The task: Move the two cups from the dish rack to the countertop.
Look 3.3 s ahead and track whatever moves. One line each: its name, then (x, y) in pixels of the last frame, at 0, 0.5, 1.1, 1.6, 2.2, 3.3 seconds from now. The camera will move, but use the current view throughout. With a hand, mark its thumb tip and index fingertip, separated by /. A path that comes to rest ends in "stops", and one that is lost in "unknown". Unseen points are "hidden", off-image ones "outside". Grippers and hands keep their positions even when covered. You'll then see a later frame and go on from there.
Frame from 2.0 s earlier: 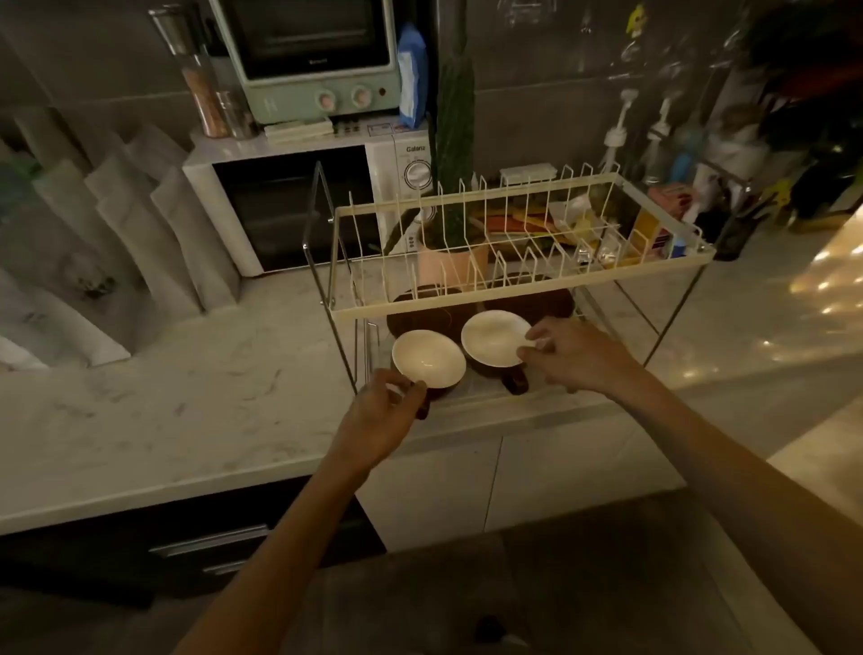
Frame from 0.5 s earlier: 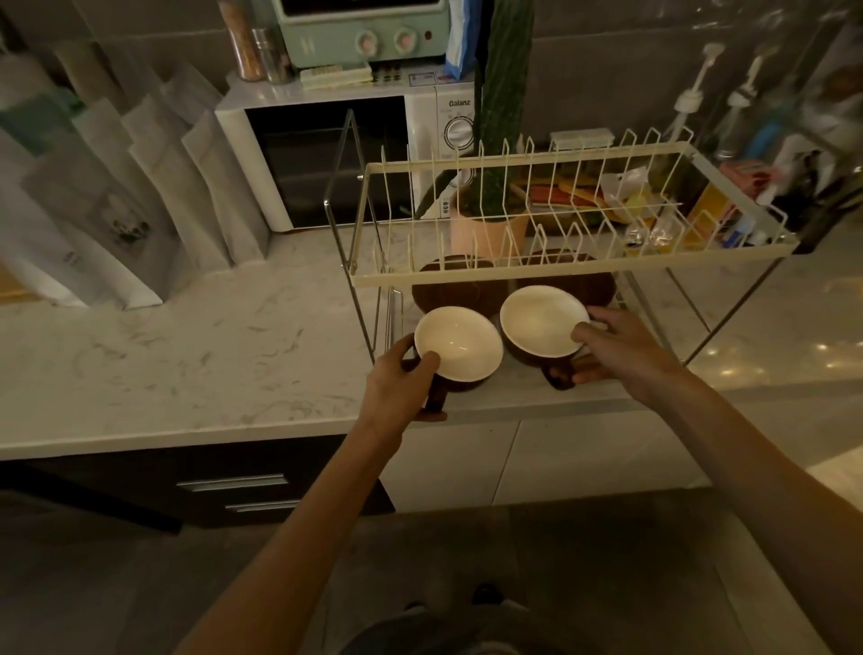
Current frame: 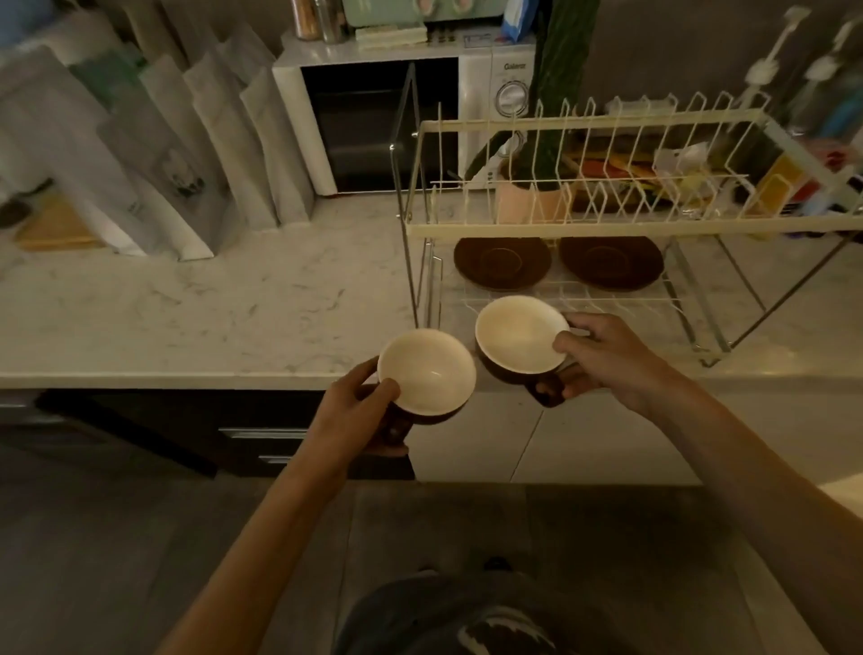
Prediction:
brown cup with white interior: (426, 377) (319, 383) (210, 322) (204, 293) (176, 293) (170, 300)
brown cup with white interior: (520, 340) (416, 360) (302, 311) (280, 282) (244, 279) (240, 281)
left hand: (398, 384)/(386, 351) (292, 403)/(280, 384) (189, 335)/(181, 329) (189, 306)/(182, 302) (161, 306)/(156, 304) (129, 286)/(118, 290)
right hand: (554, 344)/(542, 316) (447, 355)/(437, 328) (331, 316)/(339, 295) (304, 287)/(316, 275) (267, 284)/(275, 276) (257, 267)/(283, 258)

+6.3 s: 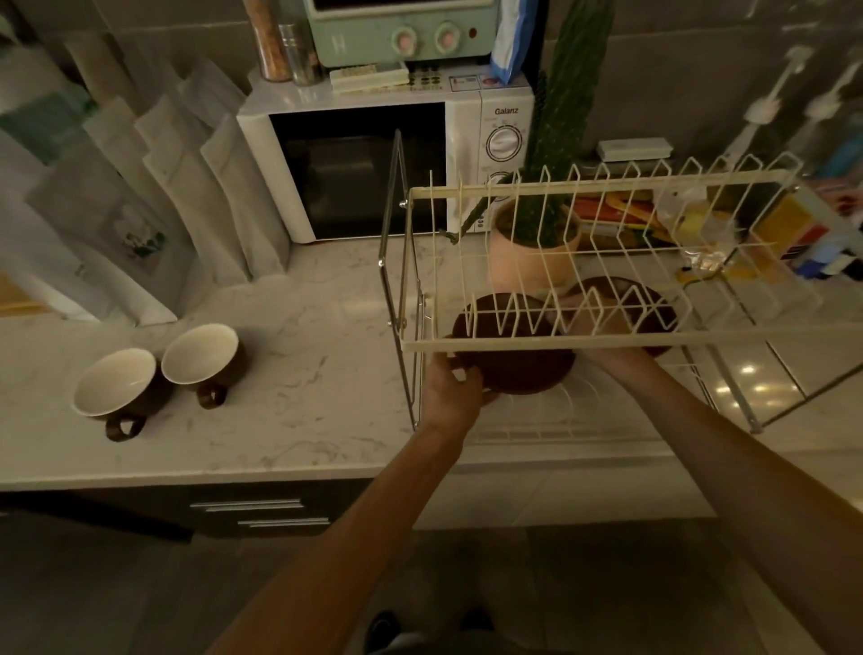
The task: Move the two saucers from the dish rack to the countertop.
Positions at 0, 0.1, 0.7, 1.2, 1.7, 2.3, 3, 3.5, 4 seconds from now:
dark brown saucer: (512, 344) (517, 356) (491, 470) (330, 512) (305, 400) (330, 340) (341, 326) stops
left hand: (480, 364)/(468, 332) (479, 380)/(465, 339) (436, 485)/(432, 430) (263, 521)/(274, 467) (246, 415)/(255, 391) (283, 352)/(290, 333) (296, 337)/(299, 320) (293, 329)/(285, 315) (290, 376)/(294, 353)
right hand: (566, 333)/(571, 347) (563, 319)/(560, 337) (538, 429)/(546, 449) (389, 493)/(395, 505) (356, 390)/(362, 379) (371, 342)/(385, 327) (378, 327)/(390, 314) (369, 319)/(388, 311) (310, 360)/(317, 342)

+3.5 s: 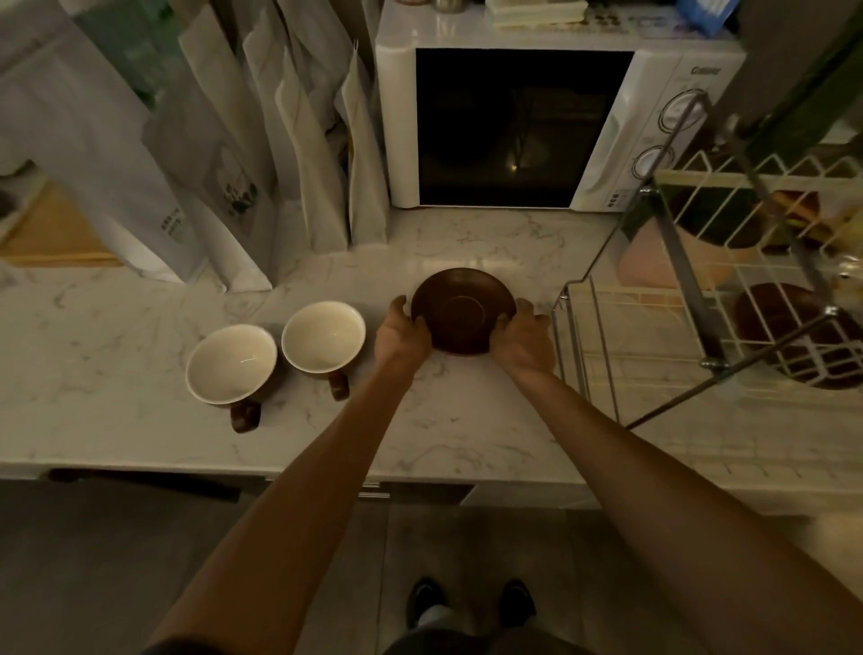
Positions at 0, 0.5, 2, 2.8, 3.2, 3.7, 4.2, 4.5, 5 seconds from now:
dark brown saucer: (801, 335) (801, 335) (794, 334) (782, 370) (777, 389) (721, 525) (505, 518) (464, 456) (466, 414)
left hand: (420, 316)/(403, 297) (449, 381)/(441, 350) (787, 359)/(758, 357) unknown
right hand: (507, 312)/(520, 303) (475, 365)/(472, 341) outside unknown

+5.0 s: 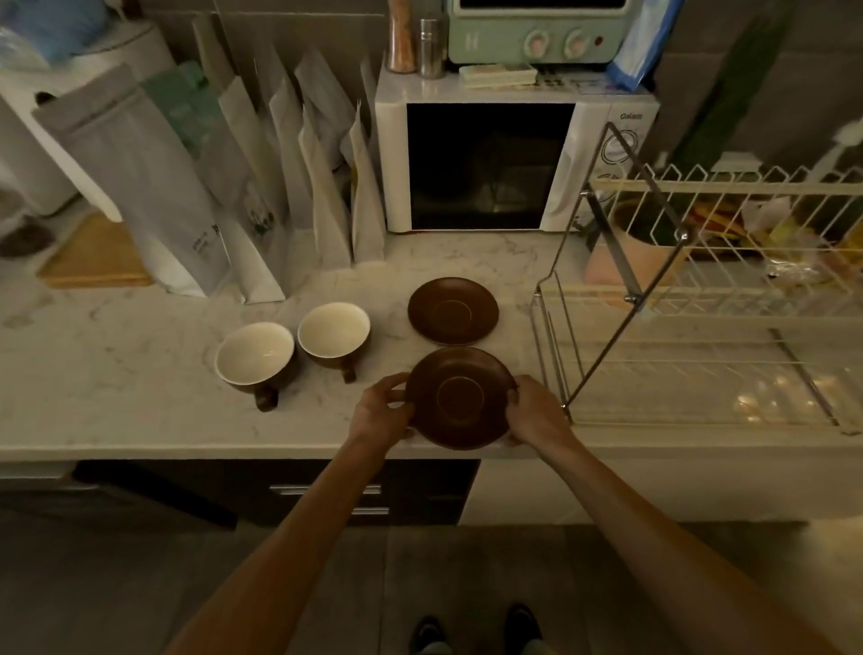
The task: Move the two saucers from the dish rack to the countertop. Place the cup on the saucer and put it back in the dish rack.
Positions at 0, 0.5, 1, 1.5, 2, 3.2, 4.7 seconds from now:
brown cup with white interior: (334, 335) (334, 335) (334, 335) (334, 335) (336, 333) (459, 294) (455, 295)
left hand: (413, 405)/(411, 374) (413, 405)/(409, 375) (410, 395)/(398, 372) (318, 360)/(302, 363) (320, 348)/(324, 347) (437, 303)/(439, 307) (313, 300)/(312, 287)
right hand: (511, 390)/(509, 390) (507, 391)/(506, 386) (499, 378)/(507, 369) (370, 315)/(381, 304) (359, 325)/(367, 322) (483, 293)/(487, 295) (380, 298)/(400, 305)

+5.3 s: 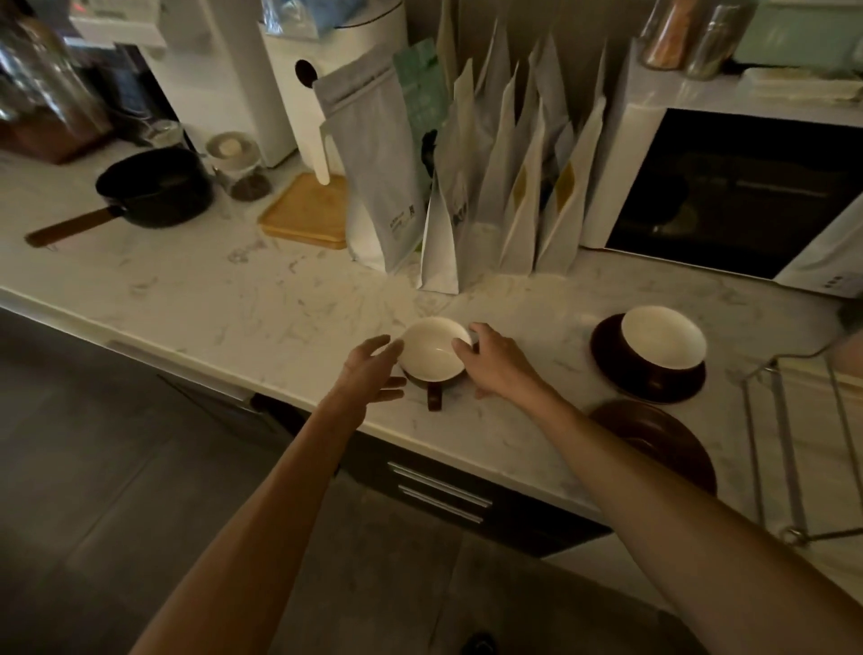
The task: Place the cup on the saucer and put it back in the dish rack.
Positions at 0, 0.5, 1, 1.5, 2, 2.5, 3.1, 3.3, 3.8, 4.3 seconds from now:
brown cup with white interior: (436, 354) (443, 354) (534, 381) (656, 445) (662, 457) (663, 457) (661, 456) (661, 462) (698, 545) outside
dark brown saucer: (653, 451) (653, 451) (653, 451) (653, 451) (653, 451) (653, 451) (645, 478) (646, 486) (677, 570) outside
left hand: (401, 343)/(391, 338) (414, 349)/(410, 333) (501, 373)/(498, 351) (617, 432)/(607, 406) (626, 447)/(612, 417) (625, 434)/(607, 411) (625, 431)/(612, 413) (625, 441)/(622, 426) (656, 516)/(654, 495) outside
right hand: (454, 339)/(469, 327) (476, 348)/(470, 341) (571, 375)/(567, 357) (700, 445)/(697, 420) (704, 457)/(702, 433) (709, 444)/(705, 432) (703, 444)/(688, 433) (703, 452)/(685, 442) (751, 536)/(724, 511) outside

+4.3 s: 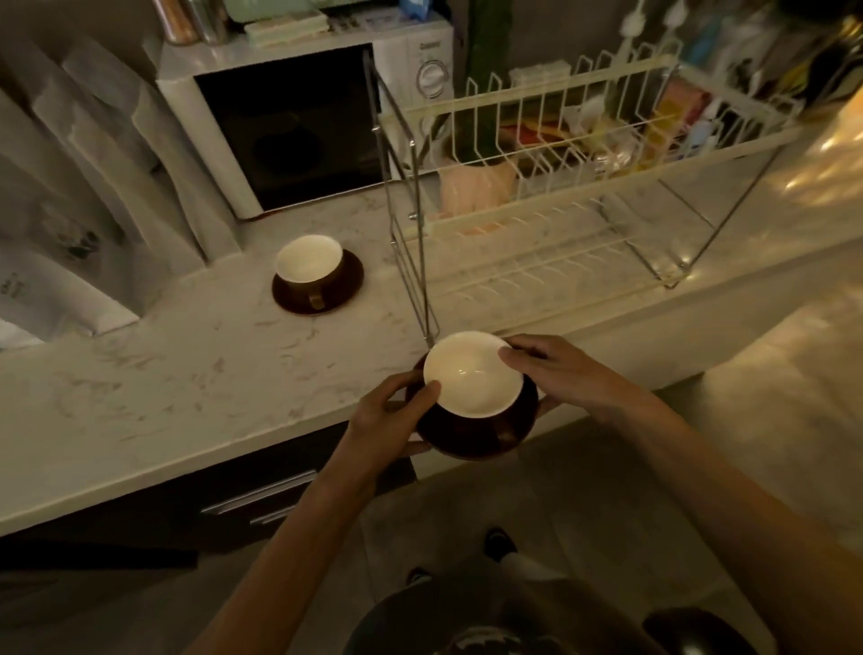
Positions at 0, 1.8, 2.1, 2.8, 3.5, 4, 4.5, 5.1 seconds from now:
brown cup with white interior: (473, 380) hidden (599, 209) stops
brown cup with white interior: (311, 265) (311, 265) (311, 265) (311, 265) (311, 265) (311, 265) (308, 265) (306, 298)
dark brown saucer: (318, 285) (318, 285) (318, 285) (318, 285) (318, 285) (318, 285) (318, 290) (317, 325)
dark brown saucer: (475, 409) hidden (597, 234) stops

